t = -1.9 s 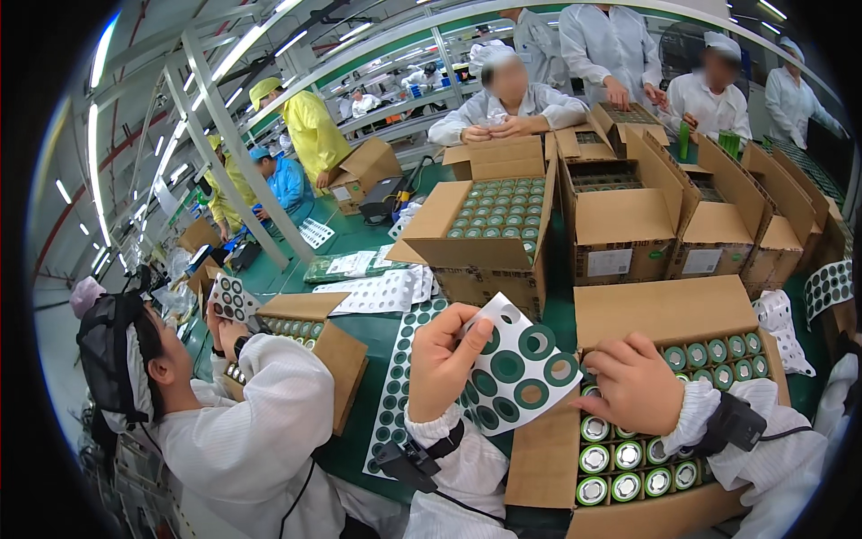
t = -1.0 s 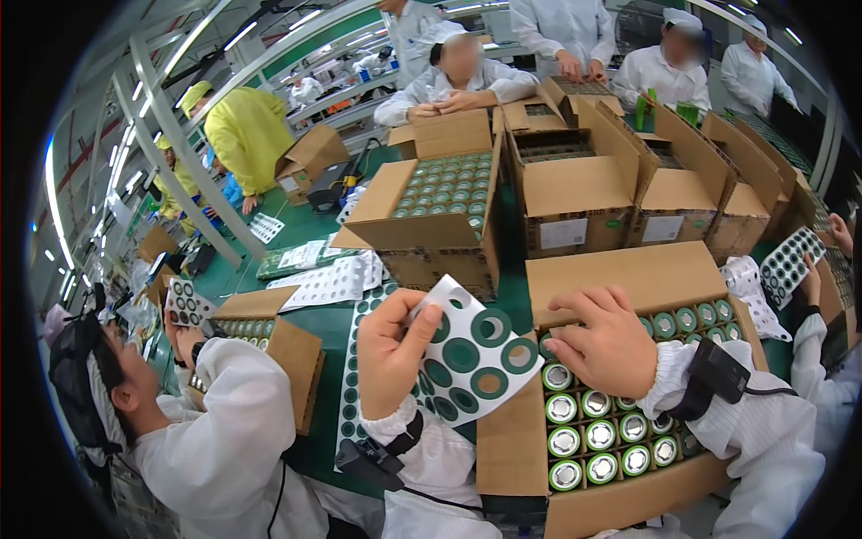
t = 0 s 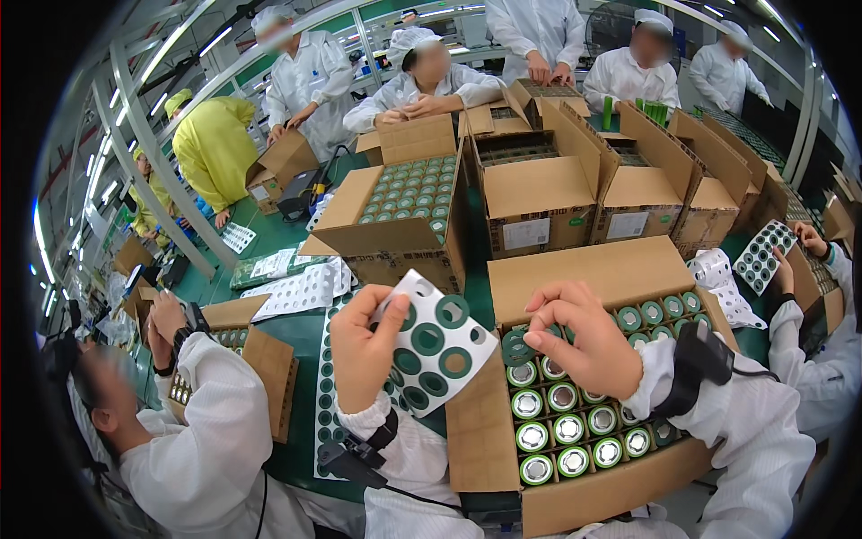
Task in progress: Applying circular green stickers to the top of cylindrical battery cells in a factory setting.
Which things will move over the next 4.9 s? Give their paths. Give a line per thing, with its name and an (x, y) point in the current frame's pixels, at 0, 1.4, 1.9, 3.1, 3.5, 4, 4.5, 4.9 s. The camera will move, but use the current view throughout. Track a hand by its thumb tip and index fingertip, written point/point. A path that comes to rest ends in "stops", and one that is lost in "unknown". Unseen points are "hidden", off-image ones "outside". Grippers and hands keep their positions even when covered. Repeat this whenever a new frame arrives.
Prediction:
white backing sheet of green ring stickers: (431, 344) hidden (431, 349) (442, 352) (438, 349) (465, 357) (491, 360) (471, 356)
green ring sticker: (519, 346) (523, 372) stops
green ring sticker: (451, 311) hidden (449, 322) (463, 325) (457, 324) (493, 333) (523, 342) (547, 341)
green ring sticker: (403, 315) hidden (400, 324) (412, 325) (407, 324) (441, 329) (476, 329) (451, 326)
green ring sticker: (427, 340) hidden (424, 349) (435, 352) (429, 350) (461, 357) (491, 357) (469, 353)
right hand: (533, 345)/(541, 338) (531, 359)/(541, 357) (532, 358)/(542, 358) (527, 360)/(532, 347) (522, 375)/(527, 344) (527, 348)/(524, 335) (539, 336)/(547, 328) (554, 340)/(563, 340)

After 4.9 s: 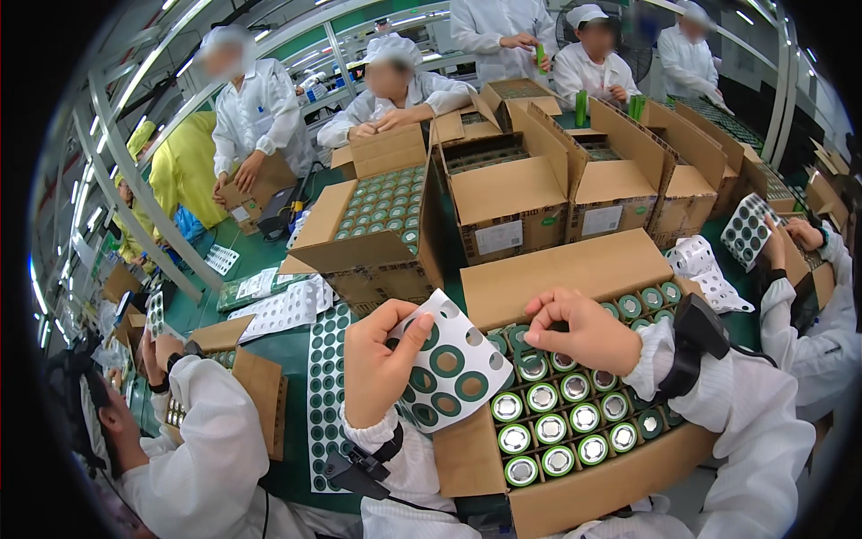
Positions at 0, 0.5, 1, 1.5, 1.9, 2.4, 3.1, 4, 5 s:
white backing sheet of green ring stickers: (448, 364) (448, 365) (446, 366) (446, 365) (446, 366) (446, 366) (446, 369) (440, 368) (523, 376)
green ring sticker: (525, 342) (534, 366) (533, 368) (532, 367) (533, 368) (533, 368) (533, 370) hidden hidden
green ring sticker: (426, 336) (423, 339) (419, 339) (419, 339) (419, 340) (420, 340) (419, 343) (409, 344) (479, 338)
green ring sticker: (446, 361) (444, 365) (442, 366) (441, 365) (441, 366) (441, 366) (440, 370) (433, 370) (502, 363)
left hand: (428, 318)/(423, 320) (426, 320)/(420, 325) (421, 320)/(415, 327) (421, 321)/(415, 326) (420, 320)/(414, 327) (420, 320)/(414, 327) (419, 323)/(414, 330) (410, 327)/(403, 334) (522, 347)/(505, 353)
right hand: (532, 342)/(541, 340) (535, 358)/(542, 355) (535, 358)/(543, 355) (535, 359)/(542, 354) (533, 358)/(543, 354) (534, 357)/(544, 353) (537, 363)/(545, 356) (527, 413)/(542, 388) (531, 370)/(534, 315)

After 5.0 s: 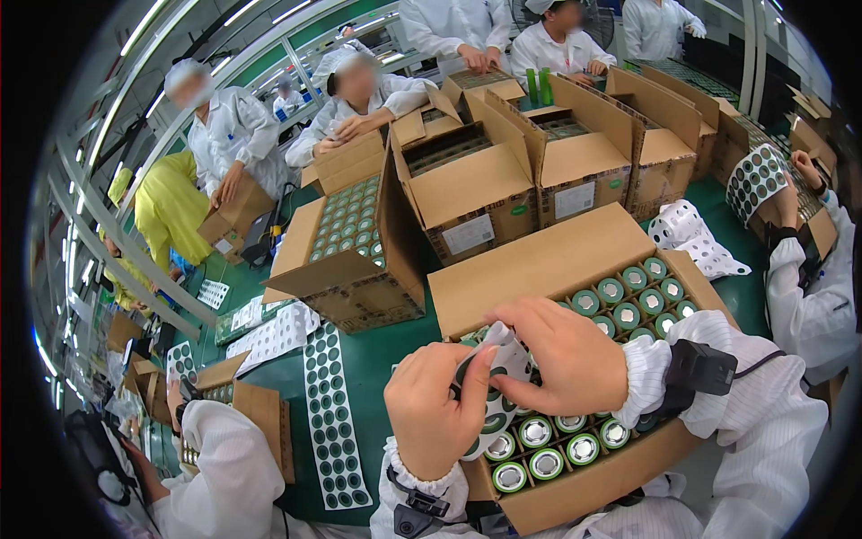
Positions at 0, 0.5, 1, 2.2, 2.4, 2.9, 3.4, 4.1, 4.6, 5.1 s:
white backing sheet of green ring stickers: (494, 384) (484, 380) (484, 396) (468, 393) (468, 397) (467, 403) (468, 399) (495, 404) (496, 397) (455, 404)
green ring sticker: (444, 350) (482, 341) (472, 360) (458, 363) (457, 367) (451, 368) (454, 362) (498, 367) (556, 315) (545, 339)
green ring sticker: (471, 373) (508, 364) (501, 380) (487, 378) (488, 382) (484, 387) (487, 383) (515, 392) (514, 377) (473, 384)
left hand: (489, 354)/(471, 363) (479, 350)/(451, 340) (466, 361)/(448, 345) (441, 368)/(429, 374) (441, 369)/(427, 375) (440, 367)/(422, 380) (437, 363)/(423, 374) (477, 367)/(468, 374) (455, 344)/(458, 353) (410, 353)/(410, 363)
right hand: (505, 376)/(497, 320) (513, 362)/(497, 306) (503, 390)/(488, 320) (498, 405)/(525, 382) (499, 412)/(518, 391) (497, 417)/(520, 398) (496, 399)/(503, 377) (516, 361)/(521, 348) (532, 320)/(542, 309) (545, 331)/(558, 332)

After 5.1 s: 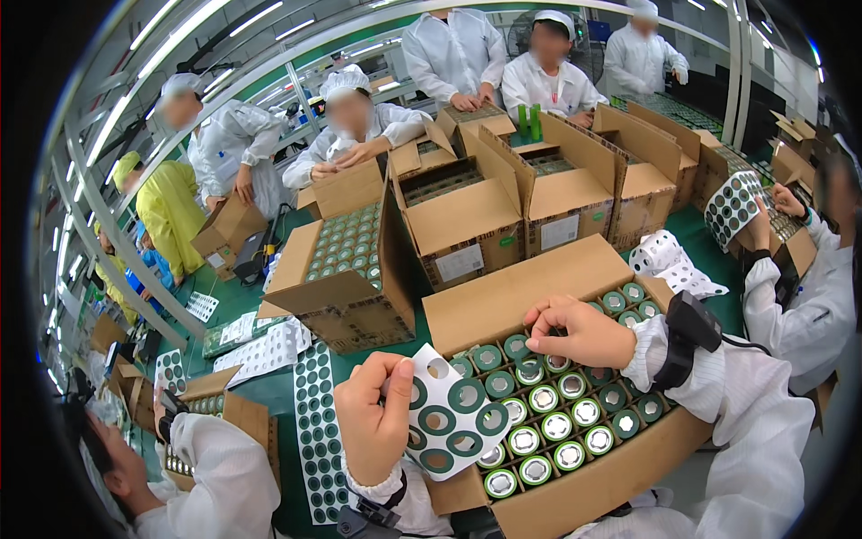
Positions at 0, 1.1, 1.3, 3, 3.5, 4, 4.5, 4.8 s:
white backing sheet of green ring stickers: (448, 414) (451, 410) (451, 409) (450, 410) (450, 409) (439, 412) (439, 420) (493, 419)
green ring sticker: (466, 395) (466, 392) (466, 391) (464, 392) (464, 392) (450, 395) (452, 402) (503, 415)
left hand: (407, 365)/(407, 375) (405, 360)/(406, 371) (405, 360)/(404, 372) (401, 361)/(401, 379) (403, 359)/(402, 377) (385, 362)/(387, 382) (388, 370)/(392, 389) (452, 375)/(448, 387)

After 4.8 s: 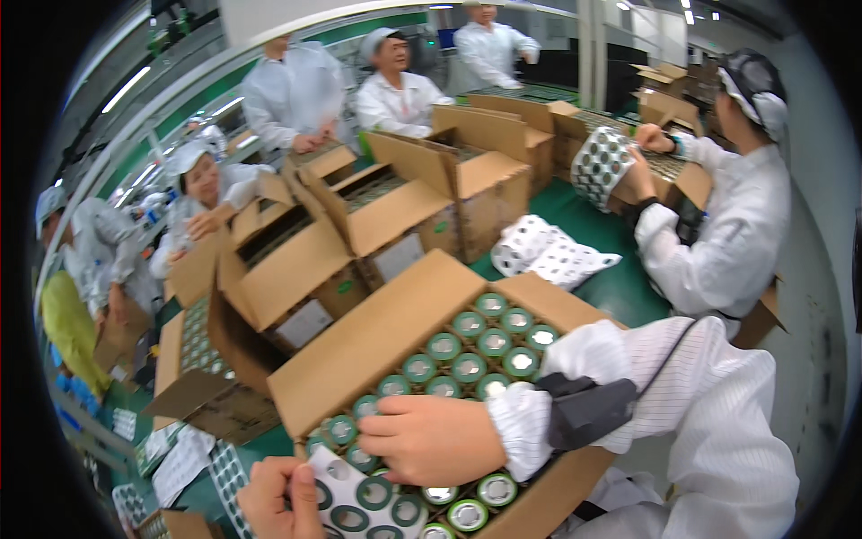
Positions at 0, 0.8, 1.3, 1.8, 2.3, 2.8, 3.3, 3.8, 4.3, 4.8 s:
white backing sheet of green ring stickers: (364, 500) (285, 461) (374, 473) (371, 462) (368, 469) (371, 458) (372, 460) (370, 470) stops
green ring sticker: (373, 493) (381, 478) (386, 469) (381, 441) (377, 449) (374, 447) (374, 450) (377, 451) (373, 451) (388, 444)
left hand: (298, 468)/(306, 477) (256, 465)/(269, 475) (321, 442)/(322, 452) (335, 408)/(333, 428) (334, 412)/(332, 431) (333, 413)/(333, 430) (333, 416)/(332, 434) (336, 417)/(333, 431) (334, 417)/(336, 423) (343, 413)/(339, 420)
right hand: (399, 483)/(406, 463) (369, 454)/(375, 433) (386, 435)/(379, 421) (391, 432)/(381, 419) (387, 434)/(381, 423) (381, 432)/(378, 424) (380, 433)/(375, 422) (385, 434)/(379, 423) (381, 434)/(374, 423) (376, 408)/(374, 398)

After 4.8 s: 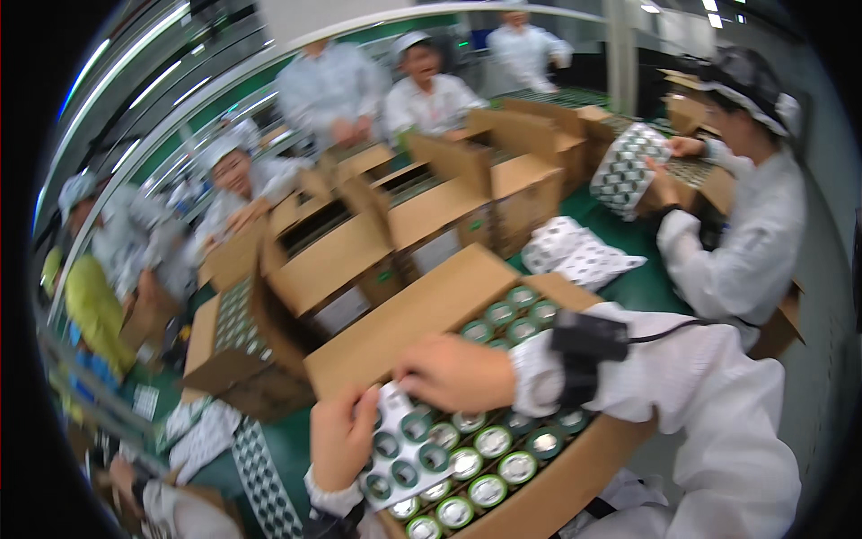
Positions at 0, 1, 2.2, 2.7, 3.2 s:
green ring sticker: (415, 426) (419, 422) (450, 393) stops
right hand: (406, 391)/(405, 381) (414, 407)/(419, 396) (441, 383)/(451, 375) stops

